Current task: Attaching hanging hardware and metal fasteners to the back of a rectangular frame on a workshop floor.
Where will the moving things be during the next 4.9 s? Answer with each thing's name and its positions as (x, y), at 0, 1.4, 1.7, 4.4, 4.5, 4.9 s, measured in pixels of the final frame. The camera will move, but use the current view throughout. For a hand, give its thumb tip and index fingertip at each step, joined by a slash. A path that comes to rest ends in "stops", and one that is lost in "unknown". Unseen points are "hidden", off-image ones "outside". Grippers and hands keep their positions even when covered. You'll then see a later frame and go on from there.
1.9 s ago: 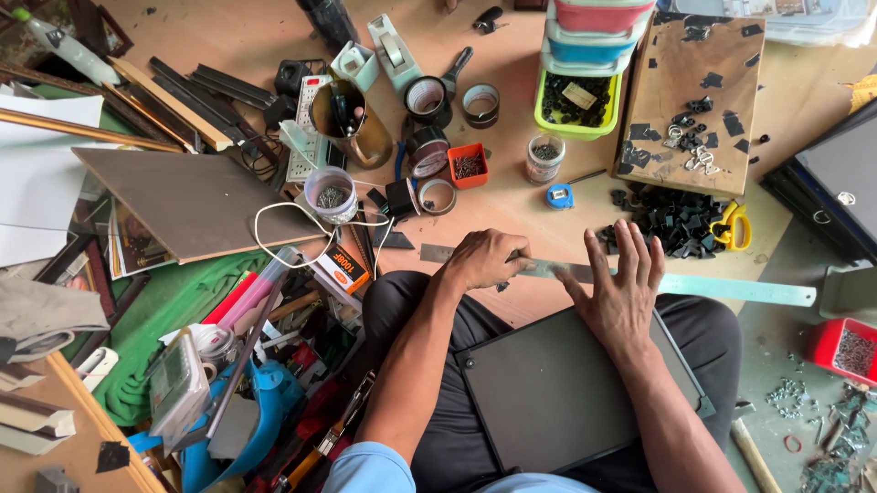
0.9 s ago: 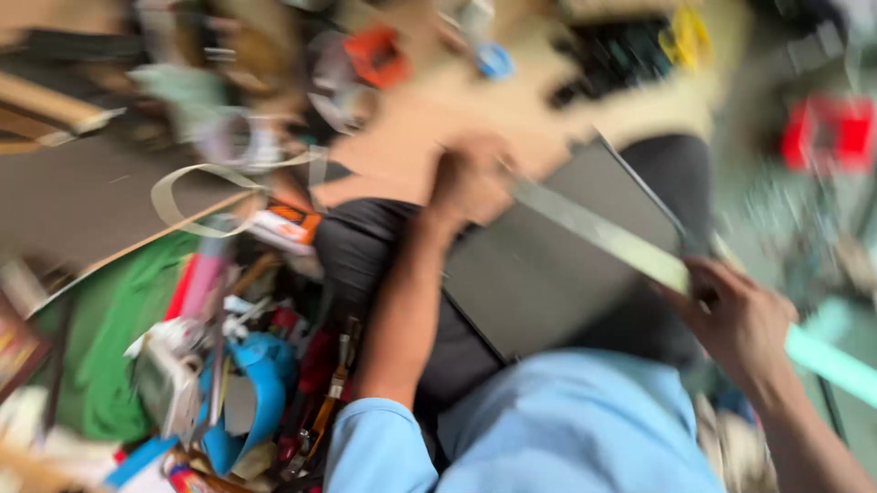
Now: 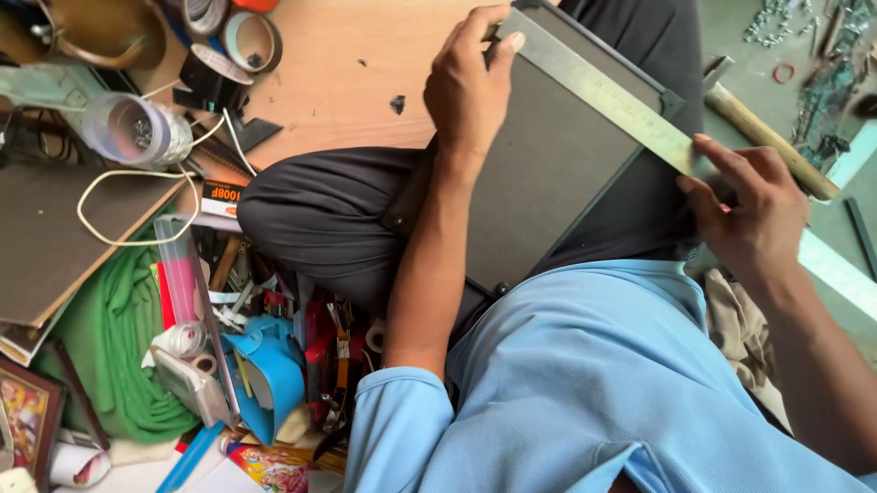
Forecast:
left hand: (517, 35)/(501, 11) (564, 68)/(509, 3) (567, 68)/(513, 0) unknown
right hand: (684, 185)/(700, 149) (826, 74)/(825, 74) (796, 84)/(798, 84) (641, 75)/(632, 81) stops

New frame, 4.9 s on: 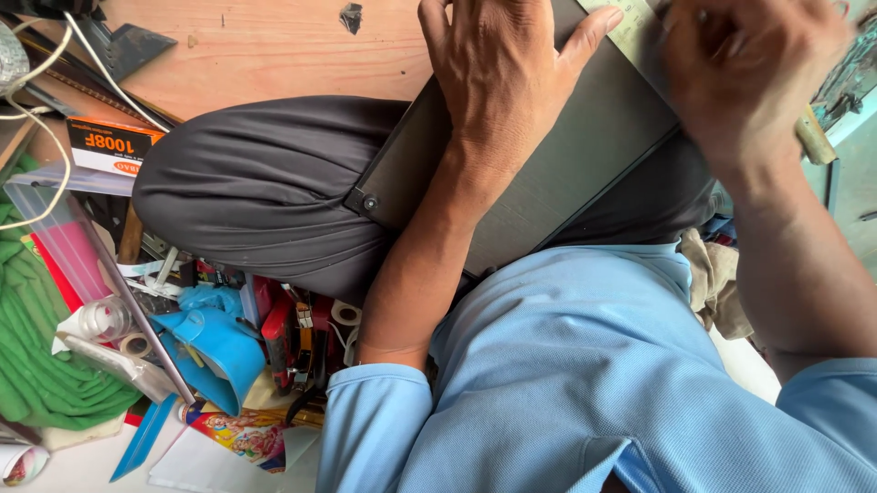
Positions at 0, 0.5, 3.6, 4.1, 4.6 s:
long steel ruler: hidden (640, 38) outside stops
black rectangular picture frame: hidden (549, 140) (518, 99) stops

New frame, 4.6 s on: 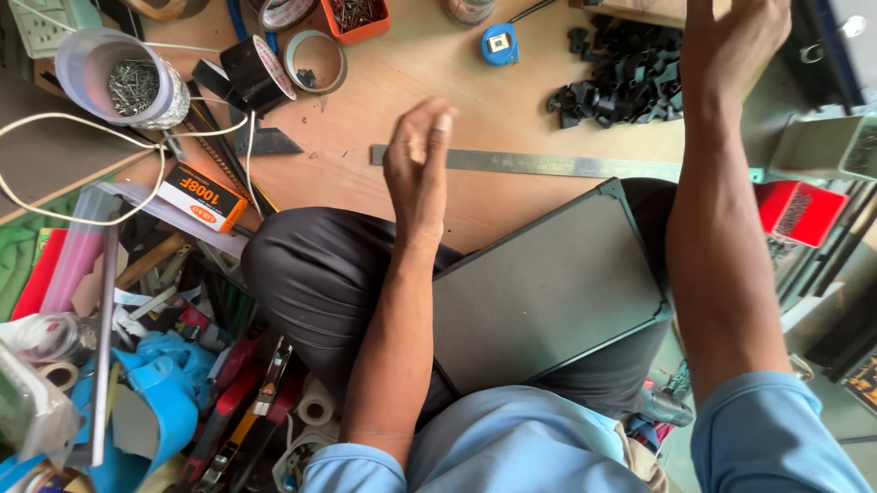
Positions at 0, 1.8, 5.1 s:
left hand: (441, 118)/(441, 101) (755, 469)/(735, 433) (660, 253)/(661, 251)
right hand: outside (674, 454)/(679, 412) (736, 284)/(733, 264)

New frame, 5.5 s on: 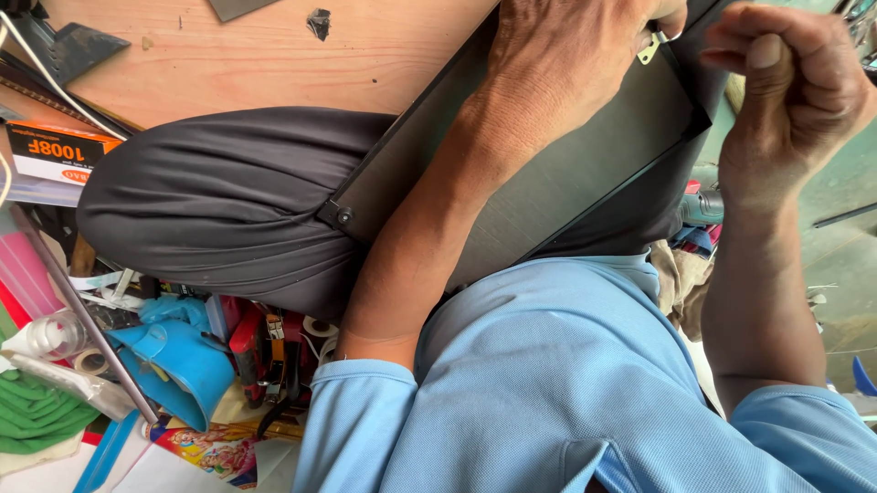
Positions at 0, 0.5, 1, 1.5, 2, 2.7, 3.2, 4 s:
black rectangular picture frame: (528, 148) (524, 146) (511, 138) (512, 146) (527, 148) (519, 134) (527, 125) (521, 134)
metal ring hanger: (652, 44) (650, 44) (649, 45) (665, 39) (677, 23) stops
wooden-handled hammer: (774, 145) (774, 145) (774, 145) (774, 145) (774, 145) (774, 145) (756, 71) outside
left hand: (652, 23)/(652, 26) (648, 17)/(646, 22) (641, 26)/(646, 25) (653, 48)/(662, 29) (653, 48)/(677, 28) (660, 55)/(676, 37) (654, 53)/(667, 48) (658, 49)/(651, 48)
right hand: (752, 48)/(747, 23) (721, 49)/(734, 32) (674, 49)/(683, 60) (673, 55)/(678, 48) (668, 58)/(687, 35) (684, 61)/(694, 31) (766, 79)/(787, 42) (796, 121)/(820, 66)

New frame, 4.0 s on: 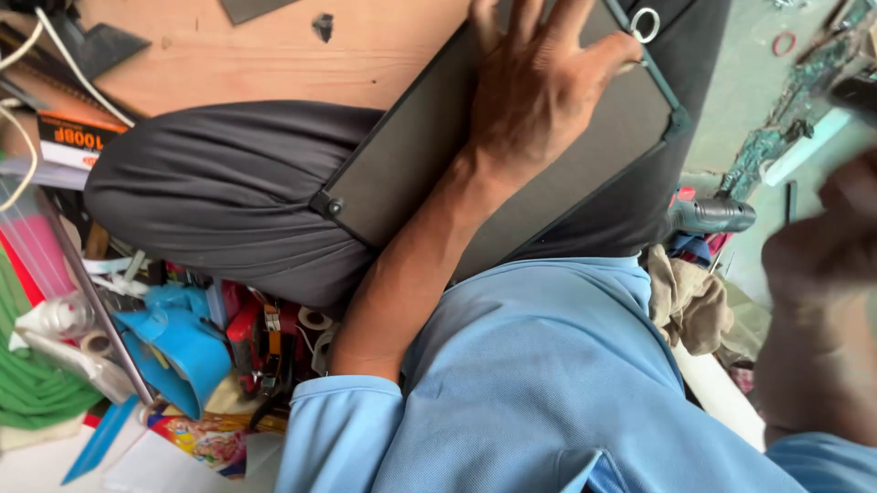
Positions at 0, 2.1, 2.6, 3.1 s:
black rectangular picture frame: (504, 137) (516, 154) (518, 157) hidden
metal ring hanger: (643, 30) (635, 51) (647, 49) hidden
wooden-handled hammer: (855, 123) hidden (720, 190) (720, 190)
left hand: (625, 56)/(619, 55) (632, 46)/(635, 39) (649, 49)/(648, 32) unknown
right hand: (756, 118)/(772, 67) (634, 85)/(647, 68) (641, 68)/(660, 75) (802, 26)/(790, 41)

